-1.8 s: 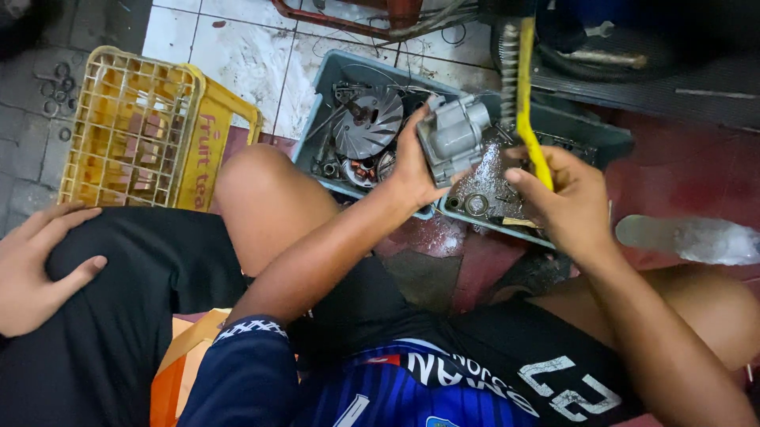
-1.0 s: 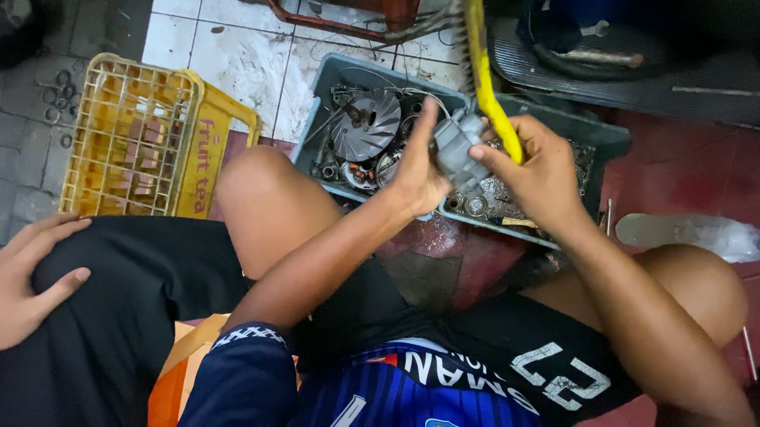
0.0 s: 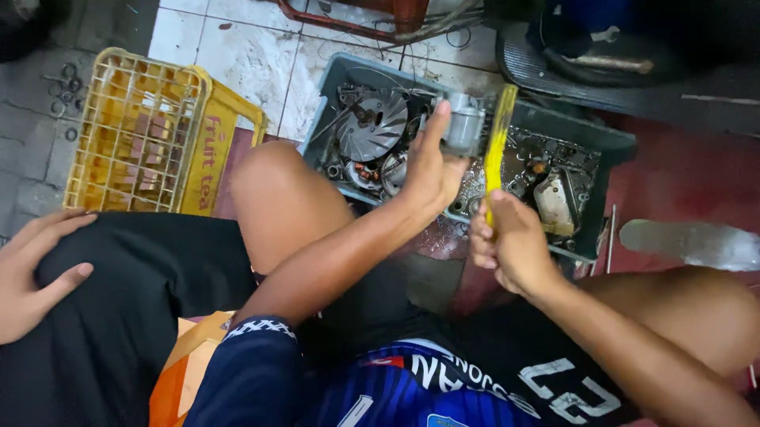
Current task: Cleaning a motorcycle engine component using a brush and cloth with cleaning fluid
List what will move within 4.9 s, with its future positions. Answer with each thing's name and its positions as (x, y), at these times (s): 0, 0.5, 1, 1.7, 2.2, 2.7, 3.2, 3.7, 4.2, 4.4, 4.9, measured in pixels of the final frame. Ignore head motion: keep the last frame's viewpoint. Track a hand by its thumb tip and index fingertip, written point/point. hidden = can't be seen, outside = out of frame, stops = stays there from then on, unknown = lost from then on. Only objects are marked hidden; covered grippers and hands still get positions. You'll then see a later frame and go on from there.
grey metal engine housing: (460, 125) (459, 111) (464, 113) (476, 107) (486, 112) (474, 108) (471, 105) (477, 116) (461, 105) (465, 111) (465, 112)
yellow wire brush: (494, 168) (475, 187) (484, 166) (496, 164) (510, 154) (494, 160) (497, 157) (528, 140) (469, 204) (493, 173) (473, 192)
left hand: (442, 105)/(454, 108) (448, 91)/(452, 98) (454, 95)/(457, 102) (460, 90)/(475, 93) (467, 97)/(484, 91) (466, 84)/(475, 89) (451, 83)/(464, 81) (455, 89)/(478, 90) (437, 79)/(481, 89) (444, 87)/(469, 94) (446, 92)/(469, 95)
right hand: (495, 191)/(477, 207) (470, 204)/(455, 222) (480, 182)/(463, 197) (488, 186)/(477, 202) (501, 174)/(489, 194) (490, 183)/(474, 195) (491, 182)/(482, 203) (523, 164)/(510, 188) (466, 227)/(455, 248) (489, 194)/(470, 210) (464, 212)/(448, 229)

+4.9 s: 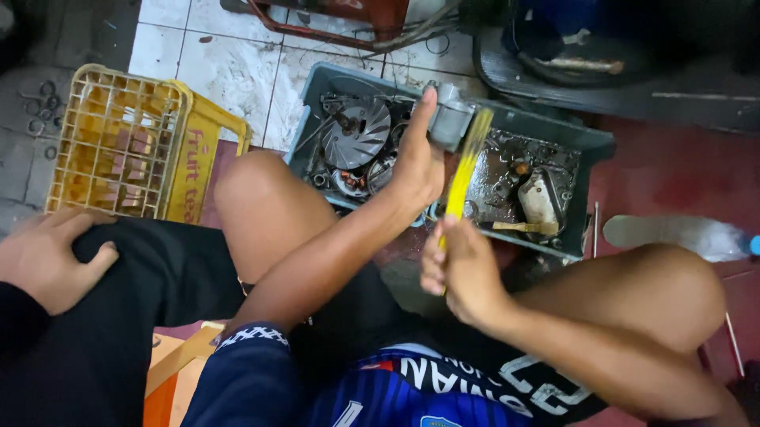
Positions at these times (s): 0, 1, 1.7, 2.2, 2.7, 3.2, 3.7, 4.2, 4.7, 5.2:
grey metal engine housing: (448, 117) (453, 114) (430, 111) (428, 114) (425, 119) (432, 129) (438, 123) (436, 117) (449, 125) (435, 110)
yellow wire brush: (458, 196) (476, 162) (491, 184) (498, 179) (461, 212) (459, 220) (480, 189) (470, 205) (482, 183) (469, 206)
left hand: (428, 98)/(452, 101) (442, 88)/(455, 92) (393, 80)/(436, 86) (391, 83)/(444, 77) (402, 107)/(419, 86) (409, 110)/(435, 98) (423, 106)/(427, 91) (424, 103)/(417, 101) (439, 111)/(429, 108) (422, 99)/(416, 99)
right hand: (451, 216)/(436, 233) (472, 185)/(459, 200) (498, 206)/(486, 235) (507, 213)/(479, 221) (473, 240)/(467, 186) (464, 256)/(465, 200) (490, 204)/(476, 162) (479, 220)/(467, 181) (491, 194)/(484, 163) (476, 226)/(467, 179)

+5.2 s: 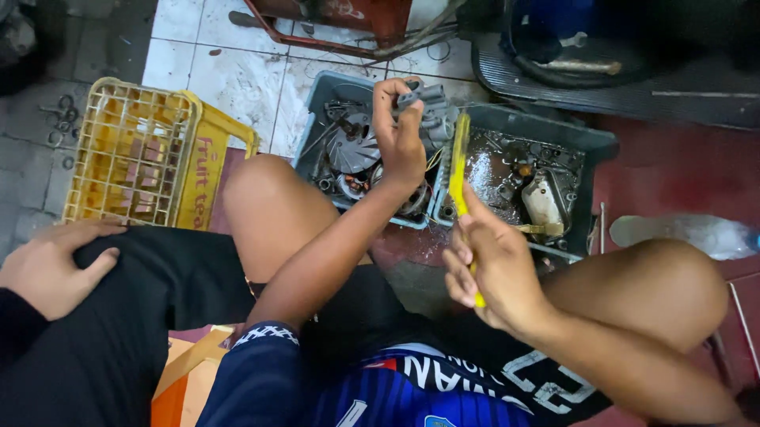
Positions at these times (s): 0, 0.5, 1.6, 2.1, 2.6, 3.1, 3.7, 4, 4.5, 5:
grey metal engine housing: (425, 111) (435, 127) (409, 123) (416, 119) (425, 123) (428, 121) (426, 129) (421, 133) (446, 159) (428, 141)
yellow wire brush: (460, 204) (476, 167) (457, 211) (475, 169) (478, 173) (469, 164) (447, 189) (481, 177) (476, 182) (485, 187)
left hand: (412, 101)/(406, 101) (424, 110)/(424, 99) (401, 107)/(426, 89) (400, 97)/(451, 69) (406, 106)/(438, 86) (392, 92)/(420, 93) (411, 104)/(410, 97) (413, 101)/(439, 101) (449, 125)/(466, 131) (404, 89)/(445, 116)
right hand: (466, 223)/(458, 178) (474, 195)/(486, 140) (463, 246)/(468, 192) (479, 207)/(494, 161) (482, 201)/(479, 158) (471, 195)/(466, 151) (452, 223)/(452, 176) (512, 215)/(488, 173) (498, 212)/(475, 177) (508, 218)/(484, 182)

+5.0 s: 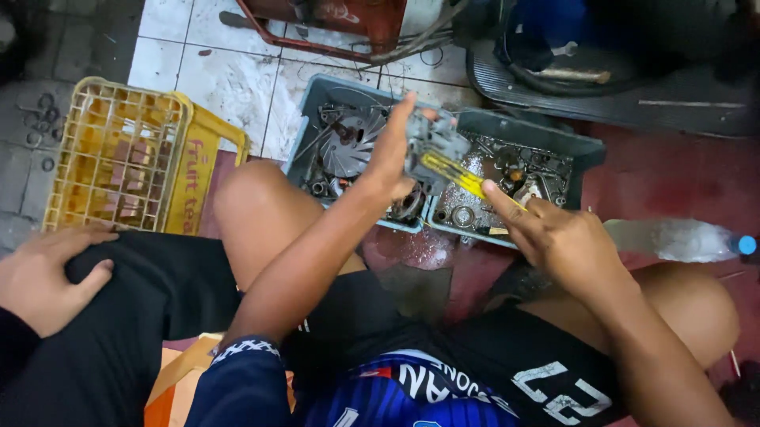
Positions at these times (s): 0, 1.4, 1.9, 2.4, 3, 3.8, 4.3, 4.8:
grey metal engine housing: (435, 147) (436, 163) (440, 191) (438, 181) (424, 167) (422, 141) stops
yellow wire brush: (489, 193) (497, 215) (511, 215) (509, 203) (527, 208) (462, 211) (463, 196) (473, 196)
left hand: (413, 96)/(452, 123) (424, 120)/(454, 140) (445, 163)/(468, 178) (439, 144)/(467, 167) (415, 117)/(457, 148) (392, 105)/(434, 110) (389, 104)/(428, 101) (393, 99)/(445, 96)
right hand: (511, 225)/(489, 189) (527, 232)/(503, 211) (547, 236)/(524, 210) (531, 219)/(535, 202) (547, 216)/(541, 213) (468, 224)/(468, 236) (474, 204)/(459, 225) (494, 198)/(480, 225)

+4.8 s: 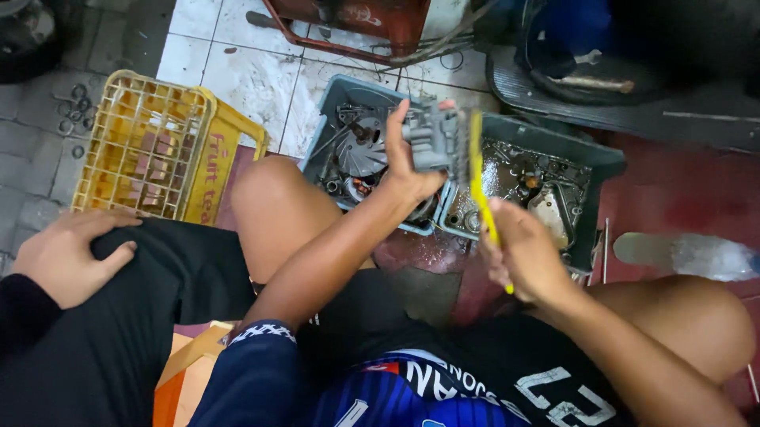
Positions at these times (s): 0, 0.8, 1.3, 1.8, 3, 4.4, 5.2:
grey metal engine housing: (431, 138) (452, 145) (440, 147) (451, 159) (434, 152) (438, 156) (436, 160)
yellow wire brush: (480, 199) (484, 187) (496, 206) (493, 200) (512, 192) (524, 193) (509, 194)
left hand: (403, 100)/(455, 99) (431, 98)/(460, 123) (420, 108)/(443, 120) (437, 119)/(457, 134) (420, 99)/(451, 109) (432, 106)/(462, 120) (436, 117)/(455, 127)
right hand: (501, 202)/(486, 228) (492, 192)/(485, 220) (504, 218)/(514, 236) (498, 208)/(513, 222) (516, 197)/(529, 219) (532, 202)/(543, 214) (510, 200)/(522, 217)

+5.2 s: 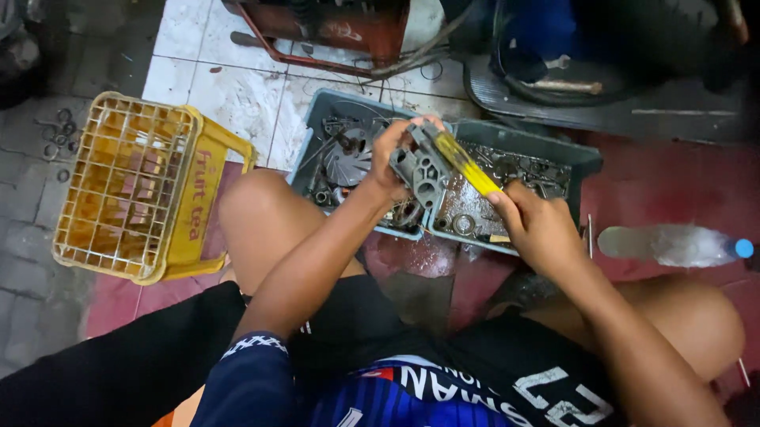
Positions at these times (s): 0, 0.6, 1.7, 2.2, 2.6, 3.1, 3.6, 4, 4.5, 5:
grey metal engine housing: (420, 163) (421, 164) (411, 146) (415, 156) (423, 159) (447, 184) (478, 178) (452, 193) (434, 182) (421, 177)
yellow wire brush: (489, 189) (486, 190) (499, 204) (499, 204) (499, 204) (499, 204) (499, 204) (499, 204) hidden hidden
dark cloth rag: hidden hidden hidden hidden hidden (470, 184) (523, 167) (585, 128) (471, 208) (509, 226)
left hand: (417, 121)/(436, 130) (418, 126)/(438, 132) (393, 119)/(423, 120) (393, 130)/(414, 132) (408, 124)/(432, 127) (447, 146)/(464, 152) (476, 169)/(492, 168) (446, 147)/(472, 158) (435, 145)/(456, 142) (421, 132)/(443, 140)
right hand: (494, 198)/(507, 214) (491, 197)/(503, 215) (691, 90)/(727, 66) unknown

